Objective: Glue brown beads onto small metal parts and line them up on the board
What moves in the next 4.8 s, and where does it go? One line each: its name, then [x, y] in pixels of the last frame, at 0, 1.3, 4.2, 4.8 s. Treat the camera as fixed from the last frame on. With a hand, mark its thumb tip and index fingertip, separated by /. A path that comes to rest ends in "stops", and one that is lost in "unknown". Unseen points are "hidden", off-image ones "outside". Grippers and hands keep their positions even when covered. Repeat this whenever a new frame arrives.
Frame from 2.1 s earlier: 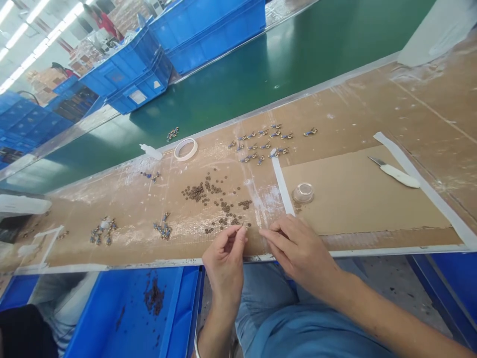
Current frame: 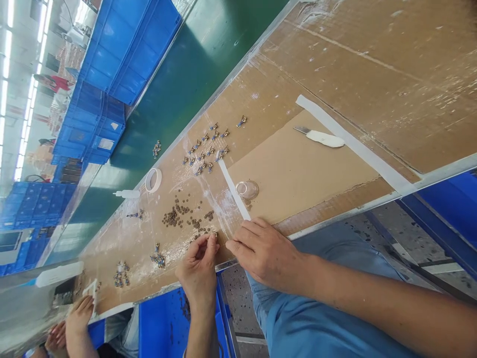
small metal part with blue stem: [215, 235] [217, 262] [233, 155] [233, 155]
left hand: [215, 235]/[213, 235] [212, 269]/[211, 265] [153, 242]/[152, 238] [165, 258]/[167, 252]
right hand: [236, 250]/[235, 251] [220, 264]/[214, 267] [254, 254]/[242, 248] [208, 234]/[201, 232]

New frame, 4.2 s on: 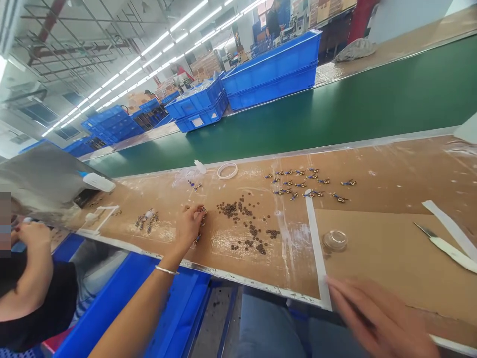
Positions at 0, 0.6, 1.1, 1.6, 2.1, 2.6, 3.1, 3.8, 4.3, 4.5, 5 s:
small metal part with blue stem: hidden [223, 231] [250, 256] [258, 262] [255, 260] [255, 261] [254, 260] [253, 256] [255, 258] [255, 257] [269, 261]
left hand: [204, 211]/[205, 207] [224, 233]/[224, 229] [248, 260]/[250, 254] [257, 266]/[257, 263] [253, 265]/[254, 260] [254, 266]/[256, 261] [254, 264]/[255, 260] [252, 263]/[252, 255] [254, 261]/[252, 257] [254, 259]/[252, 254] [267, 260]/[263, 259]
right hand: [336, 295]/[326, 281] [275, 243]/[265, 236] [292, 253]/[284, 251] [282, 249]/[282, 254] [275, 239]/[275, 244] [270, 240]/[272, 245] [269, 242]/[272, 247] [277, 240]/[277, 242] [274, 243]/[279, 249] [277, 242]/[279, 248] [296, 270]/[284, 270]

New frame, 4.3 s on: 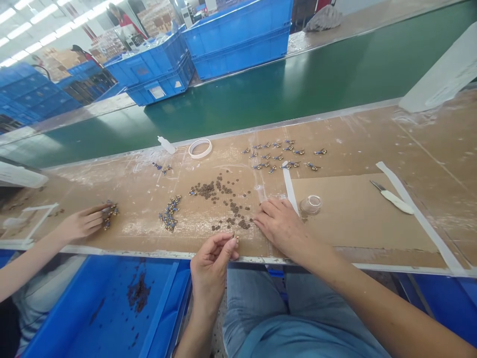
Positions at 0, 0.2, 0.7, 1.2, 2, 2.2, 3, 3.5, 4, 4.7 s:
small metal part with blue stem: [236, 237] [236, 235] [250, 237] [304, 194] [312, 192] [311, 191] [259, 225] [264, 224] [271, 219] [272, 218]
left hand: [235, 239]/[232, 236] [235, 238]/[233, 233] [249, 236]/[245, 236] [308, 198]/[306, 197] [315, 193]/[312, 197] [314, 192]/[313, 196] [260, 228]/[259, 226] [263, 228]/[265, 226] [272, 223]/[270, 223] [273, 221]/[269, 222]
right hand: [254, 219]/[259, 223] [256, 217]/[258, 223] [278, 240]/[266, 242] [305, 236]/[295, 238] [309, 237]/[300, 237] [310, 238]/[301, 242] [287, 231]/[277, 225] [294, 242]/[286, 242] [298, 243]/[290, 240] [298, 242]/[292, 237]

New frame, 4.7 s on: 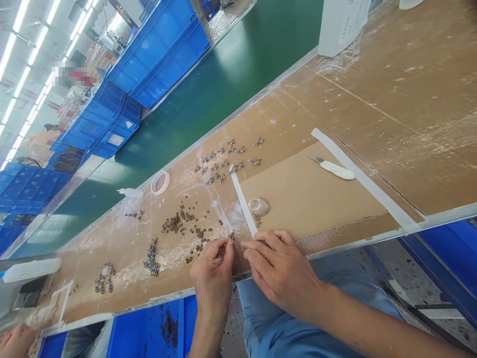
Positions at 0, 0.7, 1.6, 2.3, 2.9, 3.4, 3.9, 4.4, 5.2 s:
small metal part with blue stem: [232, 237] [234, 252] [216, 205] [225, 191] stops
small metal part with blue stem: hidden hidden hidden hidden [141, 238] [233, 211] [253, 204] [254, 201] [208, 254]
left hand: [230, 242]/[231, 242] [229, 260]/[229, 254] [214, 205]/[216, 207] [147, 247]/[147, 249] [150, 232]/[160, 229] [234, 215]/[236, 211] [244, 210]/[243, 211] [243, 211]/[246, 209] [213, 257]/[211, 254]
right hand: [252, 259]/[245, 256] [249, 256]/[240, 256] [238, 259]/[225, 259] [244, 268]/[226, 264] [240, 266]/[227, 262] [240, 258]/[237, 262] [242, 253]/[244, 262] [242, 253]/[244, 262] [244, 242]/[235, 247]

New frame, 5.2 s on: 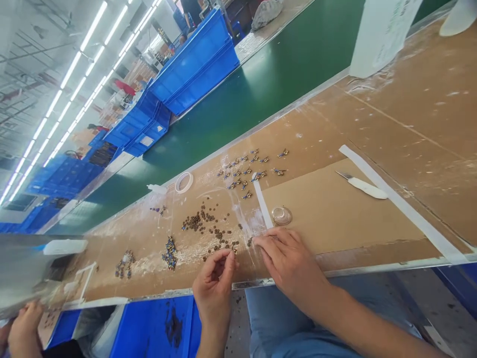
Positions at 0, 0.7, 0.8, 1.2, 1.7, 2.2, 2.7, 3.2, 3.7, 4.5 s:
small metal part with blue stem: [234, 251] [228, 250] [228, 250] [235, 245] [236, 243] [236, 244] [236, 244] [230, 203] [233, 197] [233, 197]
left hand: [234, 255]/[231, 253] [226, 254]/[226, 253] [226, 254]/[226, 253] [232, 249]/[233, 249] [233, 246]/[234, 245] [233, 246]/[236, 246] [235, 248]/[236, 248] [228, 204]/[226, 205] [174, 232]/[177, 234] [172, 227]/[173, 226]
right hand: [265, 246]/[256, 250] [245, 245]/[238, 243] [245, 247]/[238, 246] [257, 255]/[244, 253] [258, 256]/[249, 257] [259, 255]/[250, 258] [258, 255]/[249, 256] [257, 257]/[244, 259] [252, 266]/[242, 264] [253, 261]/[241, 264]

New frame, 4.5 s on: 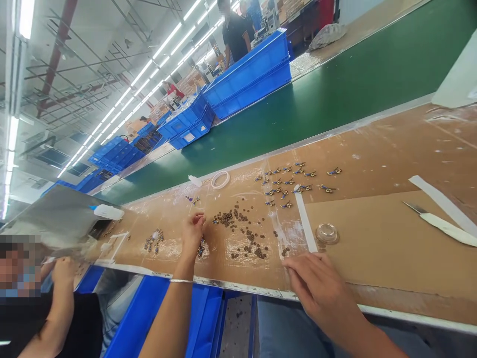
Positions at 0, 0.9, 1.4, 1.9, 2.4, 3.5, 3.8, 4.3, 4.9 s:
small metal part with blue stem: [203, 216] [316, 224] [324, 221] [326, 222] [265, 247] [258, 248] [259, 247] [265, 247] [267, 245]
left hand: [206, 215]/[205, 215] [314, 227]/[315, 227] [320, 224]/[322, 228] [322, 225]/[324, 227] [263, 245]/[261, 244] [255, 251]/[258, 251] [259, 250]/[261, 250] [266, 247]/[265, 249] [267, 245]/[266, 250]
right hand: [295, 267]/[282, 266] [294, 264]/[288, 268] [296, 265]/[289, 268] [297, 265]/[292, 269] [297, 268]/[288, 270] [288, 265]/[270, 254] [287, 267]/[273, 265] [293, 262]/[284, 269] [297, 262]/[287, 268]

